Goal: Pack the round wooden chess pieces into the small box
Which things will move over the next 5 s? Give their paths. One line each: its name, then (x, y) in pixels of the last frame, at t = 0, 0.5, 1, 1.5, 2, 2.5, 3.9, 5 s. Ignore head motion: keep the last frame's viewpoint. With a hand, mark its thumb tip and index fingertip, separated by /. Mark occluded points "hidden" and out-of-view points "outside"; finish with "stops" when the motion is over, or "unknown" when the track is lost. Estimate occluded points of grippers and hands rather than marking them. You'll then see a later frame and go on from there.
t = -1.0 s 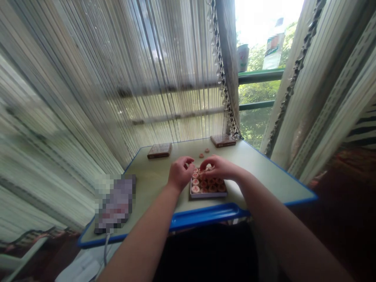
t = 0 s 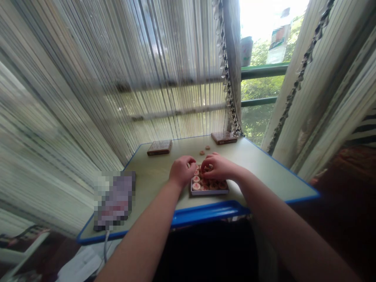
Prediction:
left hand: (193, 164)/(196, 164) (192, 164)/(195, 164) (195, 163)/(195, 164) (189, 150)/(189, 153) (205, 152)/(203, 151) (203, 152)/(199, 149) (208, 150)/(206, 145) (208, 147)/(207, 149)
right hand: (204, 176)/(202, 172) (208, 168)/(206, 167) (214, 156)/(210, 154) (214, 150)/(209, 151) (218, 150)/(213, 151) (218, 151)/(213, 153) (207, 151)/(206, 147) (206, 150)/(205, 147)

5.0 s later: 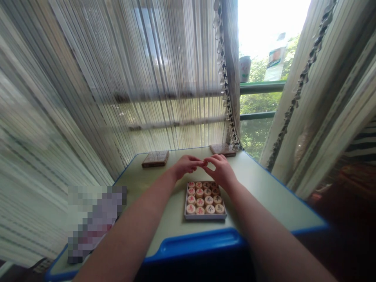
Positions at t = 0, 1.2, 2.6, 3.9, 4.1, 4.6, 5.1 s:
round wooden chess piece: (204, 163) (199, 195) (201, 201) stops
round wooden chess piece: (205, 162) (205, 162) (205, 162) (205, 162) (205, 162) (212, 164) (195, 169)
left hand: (206, 164)/(205, 165) (182, 170)/(186, 174) (187, 172)/(188, 177) (179, 170)/(181, 174) (180, 168)/(182, 172) (187, 169)/(187, 173) (193, 170)/(193, 172)
right hand: (204, 166)/(204, 163) (199, 204)/(197, 197) (204, 212)/(200, 205) (211, 174)/(206, 173) (210, 166)/(204, 163) (209, 167)/(209, 166) (194, 174)/(194, 170)

